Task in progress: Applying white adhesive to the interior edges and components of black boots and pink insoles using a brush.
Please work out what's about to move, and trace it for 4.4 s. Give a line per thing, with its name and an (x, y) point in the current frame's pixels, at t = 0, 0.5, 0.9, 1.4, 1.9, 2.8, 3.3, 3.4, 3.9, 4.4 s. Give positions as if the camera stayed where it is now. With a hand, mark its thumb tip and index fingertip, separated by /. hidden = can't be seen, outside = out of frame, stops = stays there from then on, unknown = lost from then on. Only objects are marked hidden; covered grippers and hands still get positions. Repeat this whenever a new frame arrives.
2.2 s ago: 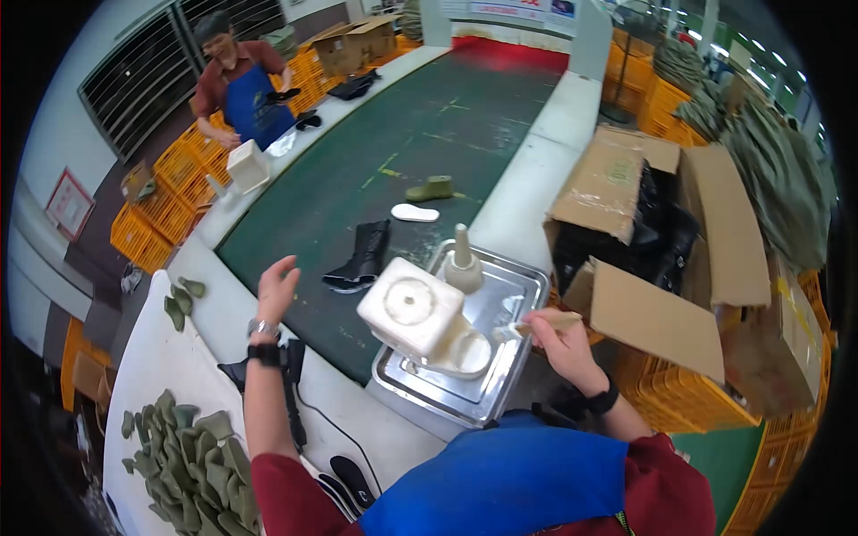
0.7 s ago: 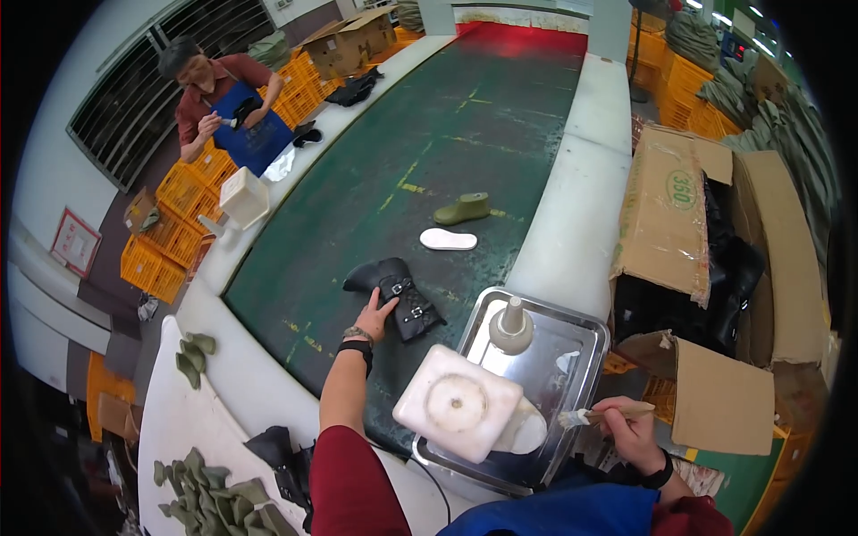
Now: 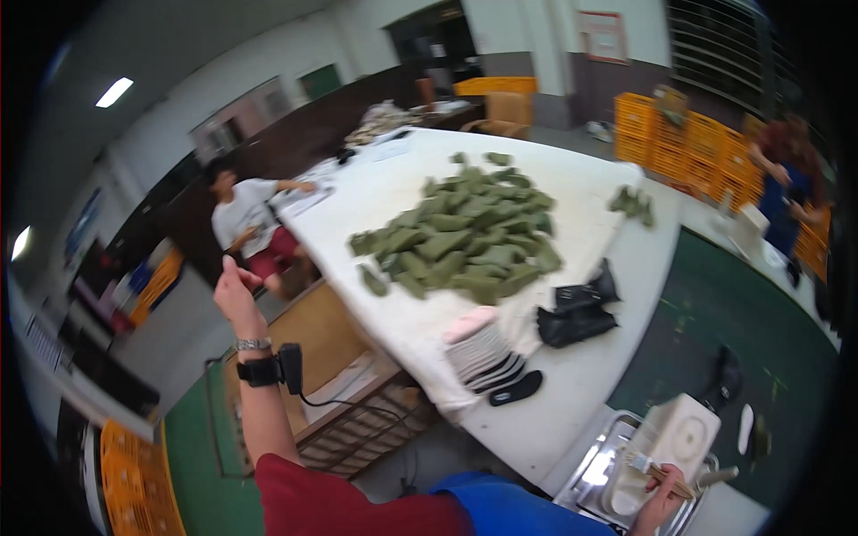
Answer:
wooden-handled glue brush: (661, 476) (594, 422) (598, 448) (651, 518) (655, 483) (635, 432) (639, 479) (638, 491) (651, 482) (658, 464)
green shoe last: (476, 285) (476, 285) (476, 285) (476, 285) (476, 285) (498, 289) (577, 357) (576, 366) (587, 382) (600, 241)
left hand: (224, 258)/(248, 277) (462, 445)/(472, 416) (416, 399)/(422, 381) (514, 405)/(518, 360) (517, 386)/(523, 363) (498, 294)/(501, 279) (571, 368)/(564, 353) (564, 382)/(561, 366) (574, 385)/(594, 362) (577, 266)/(578, 253)
right hand: (645, 458)/(629, 458) (597, 429)/(588, 425) (586, 448)/(596, 438) (645, 512)/(653, 505) (651, 477)/(657, 471) (628, 432)/(634, 427) (634, 475)/(642, 469) (636, 486)/(644, 479) (649, 476)/(656, 471) (653, 459)/(658, 454)

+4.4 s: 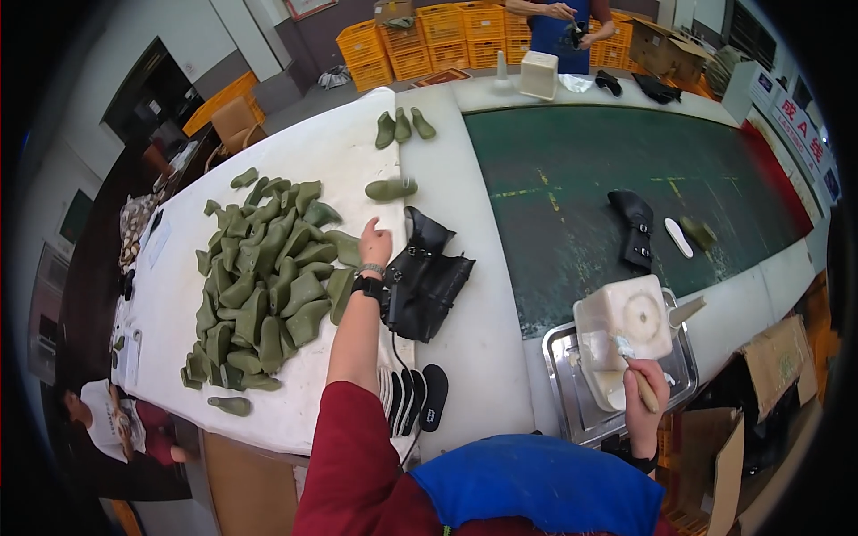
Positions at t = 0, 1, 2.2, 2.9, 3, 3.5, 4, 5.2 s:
wooden-handled glue brush: (638, 375) (637, 383) (623, 361) (638, 393) (640, 399) (661, 401) (656, 397) (644, 389)
green shoe last: (390, 189) (388, 167) stops
green shoe last: (339, 289) (381, 255) (355, 194) stops
green shoe last: (345, 248) (345, 248) (356, 243) (427, 293) (467, 335) (481, 343) stops
pink insole: (336, 376) (336, 376) (336, 376) (336, 376) (336, 376) (336, 376) (336, 360) (437, 354)
left hand: (385, 233)/(377, 219) (362, 291)/(355, 256) (378, 262)/(346, 240) (418, 323)/(404, 292) (449, 359)/(450, 334) (370, 390)/(343, 369) (337, 375)/(317, 373) (426, 377)/(439, 354)
right hand: (629, 374)/(630, 366) (629, 382)/(632, 374) (615, 363)/(619, 354) unknown

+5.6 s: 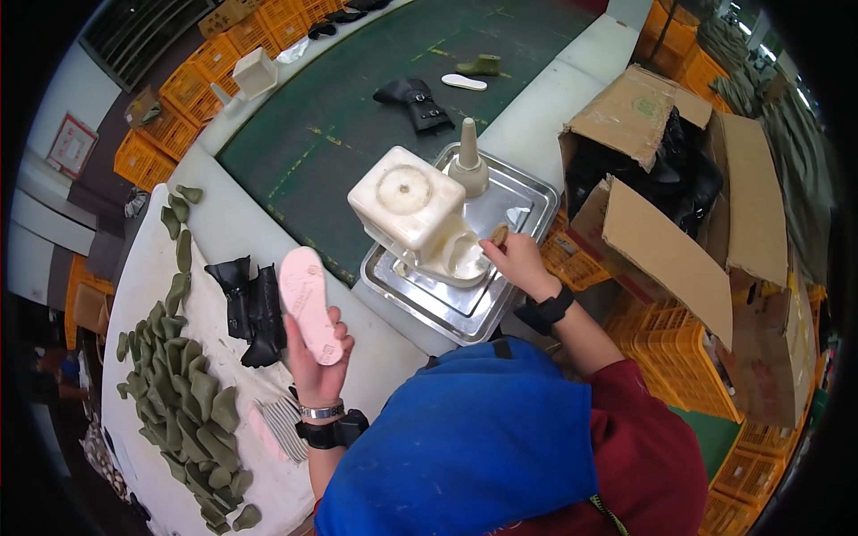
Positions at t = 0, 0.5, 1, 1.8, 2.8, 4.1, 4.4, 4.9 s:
wooden-handled glue brush: (493, 241) (491, 203) (413, 223) (431, 208) (395, 297) (403, 261) (399, 247) (405, 304)
pink insole: (310, 304) (368, 298) (375, 299) (376, 292) (358, 290) (349, 292) (342, 287) (318, 280)
left hand: (283, 318)/(314, 298) (344, 304)/(371, 284) (353, 299)/(376, 279) (353, 295)/(379, 277) (304, 293)/(369, 265) (334, 293)/(352, 267) (330, 291)/(344, 265) (310, 288)/(325, 263)
right hand: (482, 244)/(495, 253) (498, 189)/(475, 200) (389, 238)/(390, 238) (412, 212)/(411, 215) (375, 304)/(379, 301) (395, 270)/(383, 271) (383, 261)/(378, 254) (389, 311)/(391, 310)

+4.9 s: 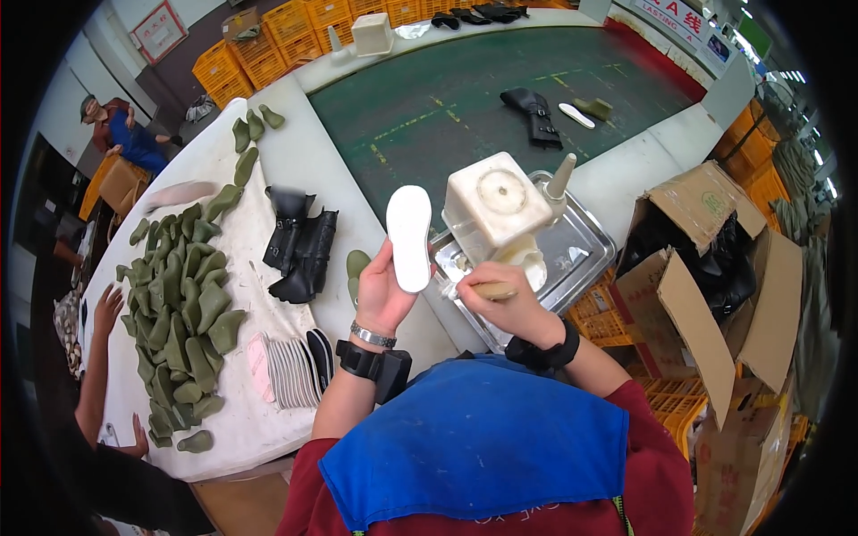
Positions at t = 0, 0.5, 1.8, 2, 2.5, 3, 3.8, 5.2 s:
wooden-handled glue brush: (480, 289) (479, 239) (562, 249) (596, 249) (578, 238) (604, 260) (497, 233) (455, 286)
black buckled boot upper: (307, 257) (307, 257) (307, 257) (307, 257) (307, 257) (324, 248) (365, 225) (427, 230)
pink insole: (409, 237) (426, 251) (397, 291) (413, 299) stops
left hand: (387, 244)/(411, 227) (398, 255)/(420, 237) (382, 292)/(388, 287) (369, 296)/(378, 291) (280, 275)/(284, 280) (322, 275)/(299, 263) (405, 261)/(347, 202) (424, 295)/(378, 201)
right hand: (463, 290)/(465, 290) (459, 252)/(457, 246) (551, 246)/(550, 243) (582, 243)/(579, 240) (560, 236)/(559, 234) (583, 250)/(579, 248) (464, 246)/(461, 221) (442, 296)/(443, 279)

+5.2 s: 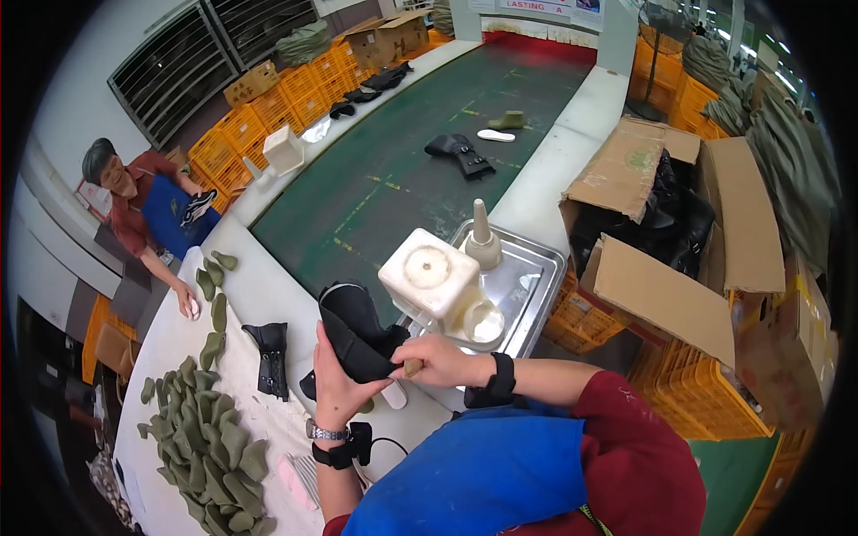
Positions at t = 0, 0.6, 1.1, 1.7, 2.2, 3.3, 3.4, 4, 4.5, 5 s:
wooden-handled glue brush: (412, 366) (434, 298) (510, 263) (507, 300) (503, 304) (462, 298) (459, 297) (445, 277) stops
black buckled boot upper: (357, 338) (381, 347) (354, 357) (362, 355) (366, 359) (413, 373) (411, 371) (419, 359) (418, 361) (424, 366)
left hand: (390, 382)/(320, 322) (395, 390)/(369, 344) (374, 395)/(350, 356) (368, 396)/(347, 363) (372, 403)/(350, 365) (404, 431)/(401, 357) (408, 430)/(401, 358) (421, 412)/(395, 348) (422, 417)/(395, 356) (426, 424)/(405, 361)
right hand: (404, 378)/(398, 364) (412, 327)/(413, 311) (498, 263)/(493, 269) (503, 304)/(506, 304) (495, 308)/(506, 313) (447, 315)/(447, 310) (443, 309)/(445, 306) (431, 286)/(437, 288) (429, 282)/(434, 283) (425, 283)/(423, 283)

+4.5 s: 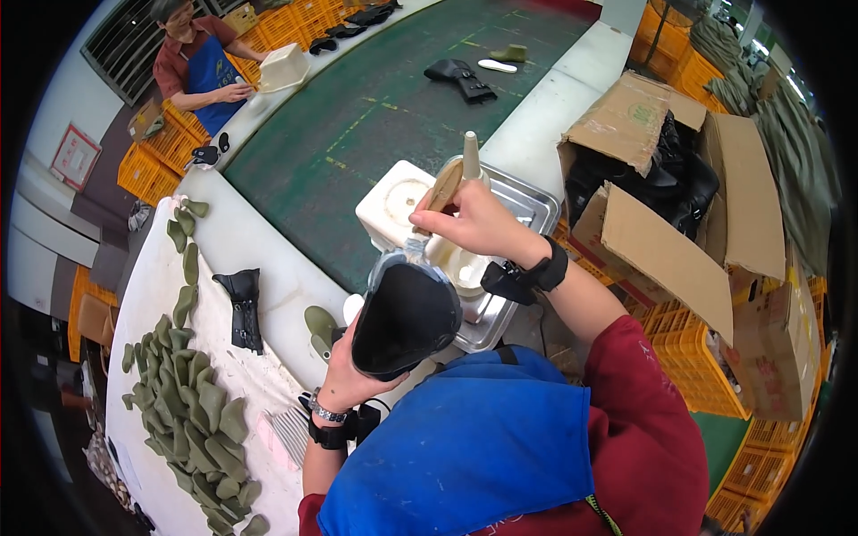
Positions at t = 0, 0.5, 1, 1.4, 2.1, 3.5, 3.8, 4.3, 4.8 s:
wooden-handled glue brush: (433, 208) (430, 212) (436, 241) (435, 233) (434, 262) (442, 185) (373, 255) (392, 279) (387, 284)
black buckled boot upper: (405, 315) (410, 322) (372, 291) (366, 289) (349, 283) (344, 315) (379, 339) (382, 345) (387, 341)
left hand: (407, 374)/(375, 305) (411, 383)/(387, 311) (387, 332)/(344, 291) (382, 328)/(345, 288) (364, 316)/(337, 284) (332, 341)/(330, 285) (322, 372)/(369, 321) (324, 379)/(392, 327) (333, 376)/(389, 326)
right hand: (417, 220)/(422, 221) (412, 221)/(410, 222) (423, 249)/(427, 245) (417, 246)/(420, 246) (418, 275)/(417, 274) (431, 188)/(420, 191) (368, 263)/(353, 262) (391, 295)/(385, 288) (385, 305)/(371, 298)

